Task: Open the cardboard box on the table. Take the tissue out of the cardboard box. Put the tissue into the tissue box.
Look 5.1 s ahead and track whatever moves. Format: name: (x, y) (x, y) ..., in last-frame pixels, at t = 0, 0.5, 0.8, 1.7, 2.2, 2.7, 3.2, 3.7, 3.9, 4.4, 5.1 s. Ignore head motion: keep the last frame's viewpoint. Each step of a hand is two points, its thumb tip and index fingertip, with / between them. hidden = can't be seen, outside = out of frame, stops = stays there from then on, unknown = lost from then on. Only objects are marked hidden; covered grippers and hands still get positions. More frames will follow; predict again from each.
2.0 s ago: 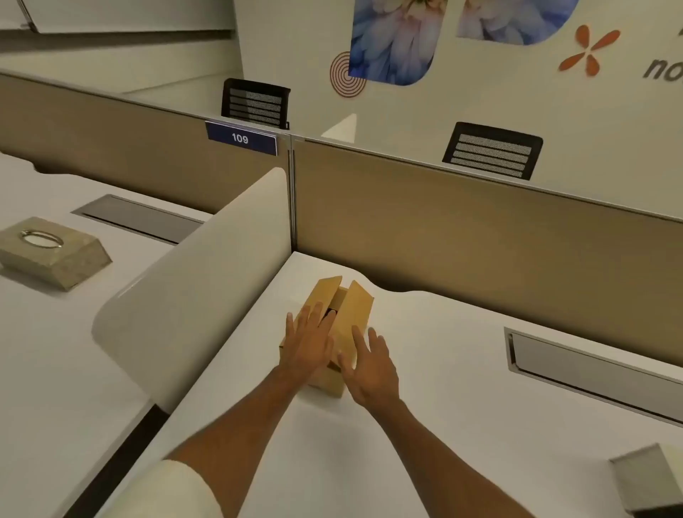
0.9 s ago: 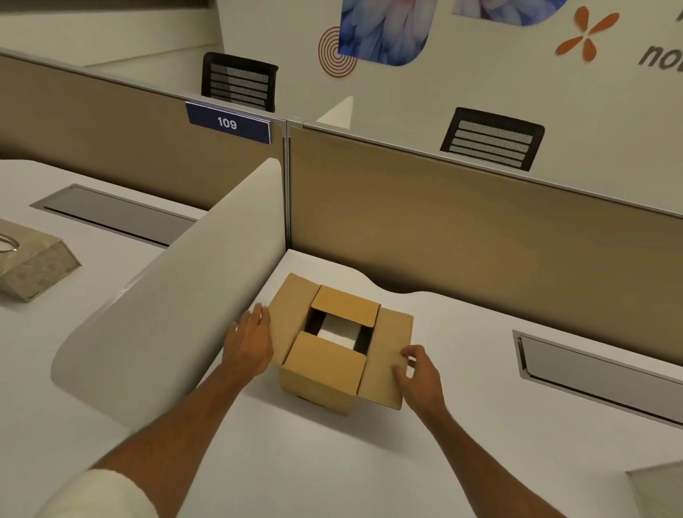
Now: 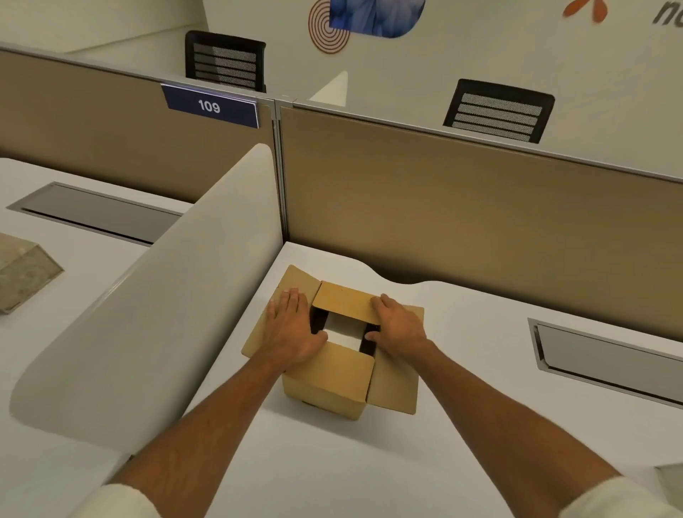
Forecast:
brown cardboard box: (336, 350) (341, 349) (341, 353) (340, 353) (341, 354) (342, 354) (339, 354) (339, 354) (337, 354) (337, 355) (321, 330)
stack of white tissues: (344, 333) (344, 333) (344, 333) (344, 333) (335, 342) (335, 344) (331, 343) (328, 343) (328, 337) (348, 327) (532, 373)
left hand: (324, 328)/(301, 288) (317, 372)/(310, 300) (310, 405)/(306, 308) (316, 407)/(307, 309) (318, 412)/(306, 315) (320, 411)/(306, 316) (318, 413)/(304, 317) (319, 413)/(302, 318) (319, 413)/(301, 318) (315, 401)/(296, 323) (416, 322)/(431, 350)
right hand: (366, 331)/(373, 302) (381, 285)/(392, 281) (387, 290)/(390, 286) (332, 316)/(354, 298) (329, 347)/(354, 348) (322, 349)/(345, 349) (316, 347)/(342, 349) (313, 345)/(328, 348) (314, 340)/(330, 337) (332, 317)/(351, 313) (485, 336)/(483, 338)

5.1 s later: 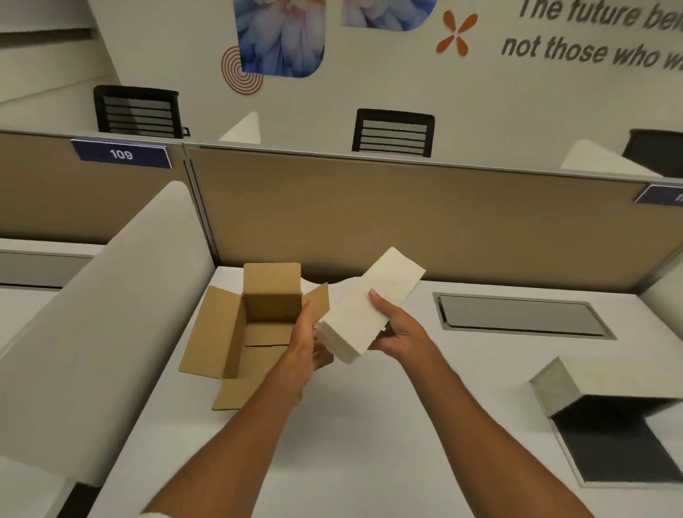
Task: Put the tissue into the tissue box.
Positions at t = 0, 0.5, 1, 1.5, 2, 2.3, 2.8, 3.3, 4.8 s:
stack of white tissues: (370, 303) (493, 352) (595, 404) (595, 435) (630, 445) (652, 448) (643, 447) stops
left hand: (318, 300)/(337, 322) (455, 338)/(445, 355) (565, 419)/(527, 404) (568, 441)/(536, 425) (612, 446)/(555, 428) (637, 449)/(584, 440) (621, 444)/(579, 442) (618, 444)/(577, 441) (642, 492)/(600, 404)
right hand: (366, 298)/(372, 303) (477, 340)/(471, 344) (611, 389)/(610, 392) (637, 418)/(620, 417) (672, 436)/(672, 441) outside/(682, 442) (669, 434)/(675, 441) (670, 433)/(679, 445) outside/(637, 412)

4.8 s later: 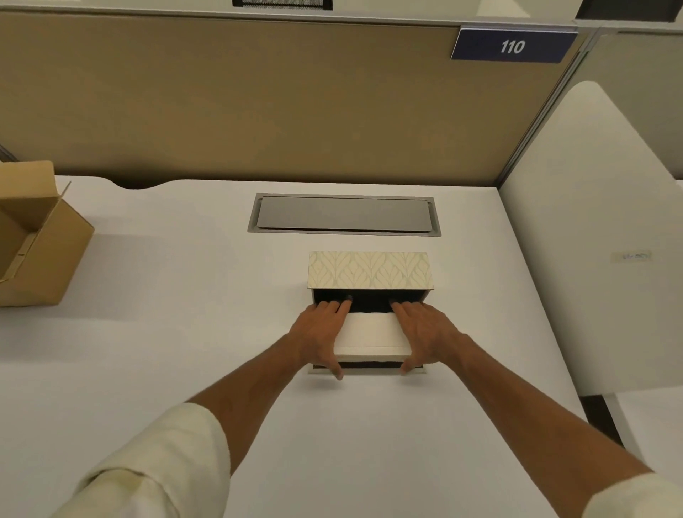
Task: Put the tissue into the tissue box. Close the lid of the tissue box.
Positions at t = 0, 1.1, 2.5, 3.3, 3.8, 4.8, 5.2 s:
cream patterned tissue box with hinged lid: (369, 294) (369, 294) (369, 294) (369, 294) (370, 301) (371, 311) (370, 325)
left hand: (344, 374)/(348, 297) (329, 361)/(342, 308) (285, 293)/(300, 323) (301, 272)/(307, 286) (305, 289)/(311, 301) (302, 307)/(322, 313) (305, 335)/(328, 334)
right hand: (399, 370)/(393, 303) (401, 362)/(391, 310) (440, 297)/(430, 315) (429, 282)/(430, 291) (430, 296)/(431, 309) (433, 306)/(436, 321) (433, 307)/(427, 333)

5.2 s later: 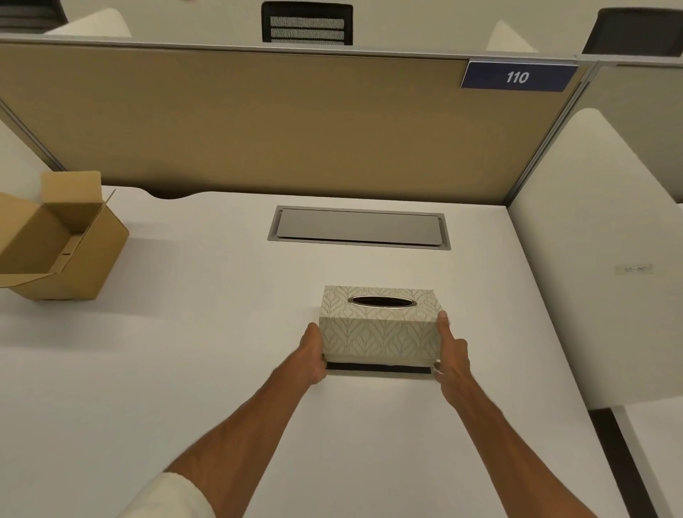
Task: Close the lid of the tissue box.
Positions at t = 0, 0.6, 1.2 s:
left hand: (319, 335)/(341, 335) (316, 344)/(322, 348) (320, 332)/(323, 358)
right hand: (441, 312)/(435, 339) (432, 340)/(428, 348) (437, 356)/(429, 373)

